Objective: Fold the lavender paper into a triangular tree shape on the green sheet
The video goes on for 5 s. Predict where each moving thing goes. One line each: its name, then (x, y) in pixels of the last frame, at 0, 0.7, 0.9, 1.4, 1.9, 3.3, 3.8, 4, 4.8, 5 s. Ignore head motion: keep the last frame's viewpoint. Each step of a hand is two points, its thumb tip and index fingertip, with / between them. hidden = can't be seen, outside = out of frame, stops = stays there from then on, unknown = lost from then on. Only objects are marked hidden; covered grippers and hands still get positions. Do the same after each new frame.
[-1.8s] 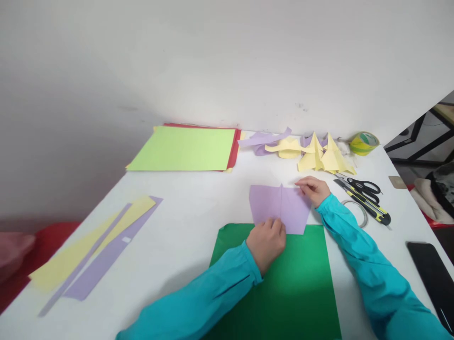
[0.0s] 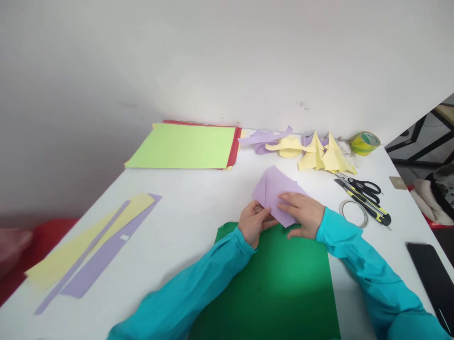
lavender folded paper sheet: (280, 194) (282, 196) (282, 197) (281, 198) (282, 197) (280, 249) (291, 235) stops
left hand: (276, 205)/(268, 205) (269, 214)/(275, 213) (263, 207)/(267, 204) (255, 200)/(257, 201) (261, 219)/(271, 215) (267, 216)/(269, 222) (282, 232)/(282, 217) (279, 231)/(281, 217) (285, 241)/(290, 221) (286, 246)/(295, 230)
right hand: (288, 239)/(276, 205) (283, 239)/(274, 213) (294, 219)/(282, 211) (289, 222)/(292, 215) (280, 234)/(278, 221) (288, 214)/(287, 214) (297, 209)/(302, 207) (299, 210)/(306, 214) (299, 208)/(303, 207) (297, 209)/(303, 206)

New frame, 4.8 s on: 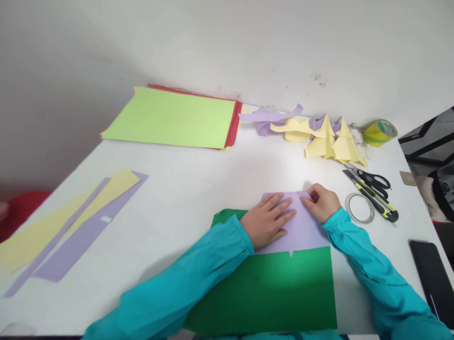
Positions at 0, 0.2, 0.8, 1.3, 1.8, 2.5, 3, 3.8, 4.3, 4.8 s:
lavender folded paper sheet: (294, 226) (294, 228) (294, 216) stops
left hand: (286, 231)/(293, 211) (287, 236)/(298, 221) (287, 217)/(289, 198) (287, 217)/(289, 195) (287, 216)/(288, 194) (286, 211)/(287, 186) (287, 210)/(287, 187) (290, 222)/(287, 188) stops
right hand: (303, 198)/(307, 197) (301, 199)/(308, 197) (304, 190)/(303, 186) (297, 205)/(291, 202) (297, 208)/(289, 202) (301, 200)/(292, 190) (295, 205)/(288, 196) (298, 205)/(289, 195) (295, 206)/(288, 199) (294, 207)/(289, 199)

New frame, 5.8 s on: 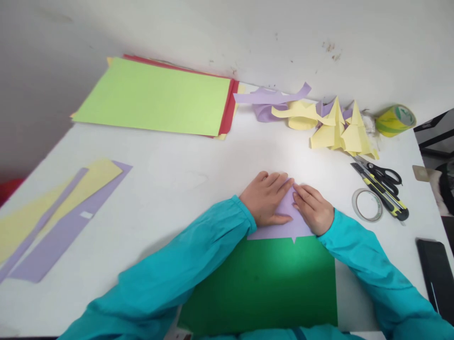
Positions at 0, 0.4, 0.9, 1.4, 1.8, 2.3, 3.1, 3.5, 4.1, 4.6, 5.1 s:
left hand: (292, 218)/(292, 181) (292, 217)/(292, 181) (293, 218)/(292, 181) (269, 184)/(262, 179) (270, 185)/(266, 181) (278, 200)/(290, 182) (291, 204)/(293, 187) (290, 205)/(292, 184) (288, 208)/(293, 186) (281, 209)/(292, 201) (283, 208)/(292, 202)

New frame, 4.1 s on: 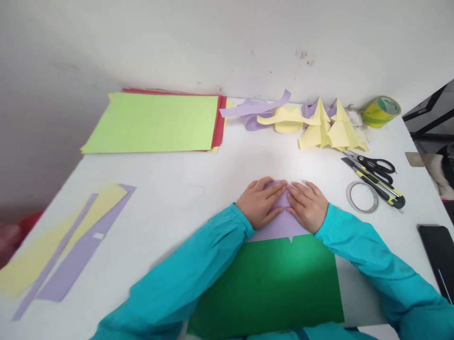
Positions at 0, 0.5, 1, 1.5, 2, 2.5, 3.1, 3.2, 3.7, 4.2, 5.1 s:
left hand: (283, 209)/(286, 187) (277, 211)/(287, 202) stops
right hand: (286, 206)/(285, 197) (286, 206)/(285, 196) (287, 206)/(284, 196) (287, 206)/(284, 197) (287, 206)/(283, 197) (287, 206)/(283, 197) (287, 206)/(284, 197) (287, 206)/(285, 196) (287, 206)/(284, 197) (287, 207)/(284, 197) (303, 191)/(295, 188)

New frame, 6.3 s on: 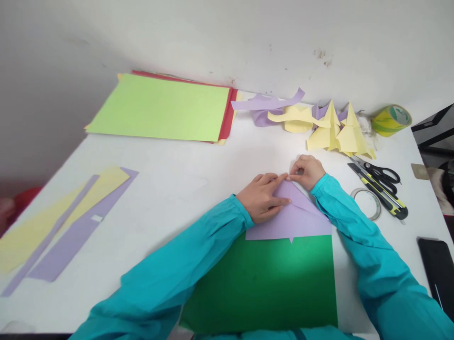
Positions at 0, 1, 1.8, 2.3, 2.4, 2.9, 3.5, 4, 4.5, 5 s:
right hand: (284, 176)/(290, 175) (284, 180)/(290, 175) (292, 184)/(291, 170) (290, 187)/(290, 165) (292, 187)/(290, 166) (293, 192)/(289, 169) (301, 192)/(296, 174) (298, 194)/(295, 174) (302, 194)/(300, 171) (301, 199)/(299, 174)

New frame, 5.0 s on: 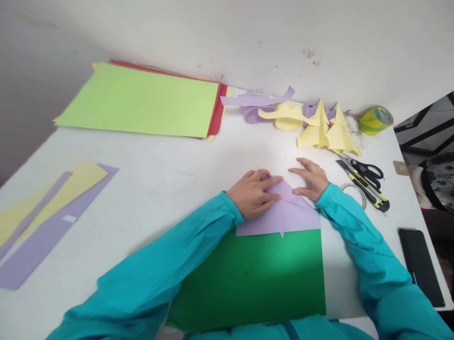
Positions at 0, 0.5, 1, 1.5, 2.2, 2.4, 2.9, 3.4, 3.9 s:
lavender folded paper sheet: (282, 209) (282, 209) (282, 208) (282, 209) (279, 208) (275, 205) (271, 198) (275, 198) (276, 198)
left hand: (273, 201)/(281, 199) (273, 200)/(281, 199) (273, 201)/(281, 198) (273, 200)/(282, 199) (270, 197)/(279, 197) (267, 193)/(275, 193) (269, 188)/(272, 187) (275, 192)/(279, 185) (274, 192)/(278, 182)
right hand: (292, 195)/(289, 171) (302, 184)/(286, 181) (294, 186)/(283, 182) (295, 186)/(286, 185) (303, 191)/(291, 193) (299, 191)/(287, 191) (299, 189)/(284, 188) (303, 184)/(287, 185) (303, 185)/(289, 190)

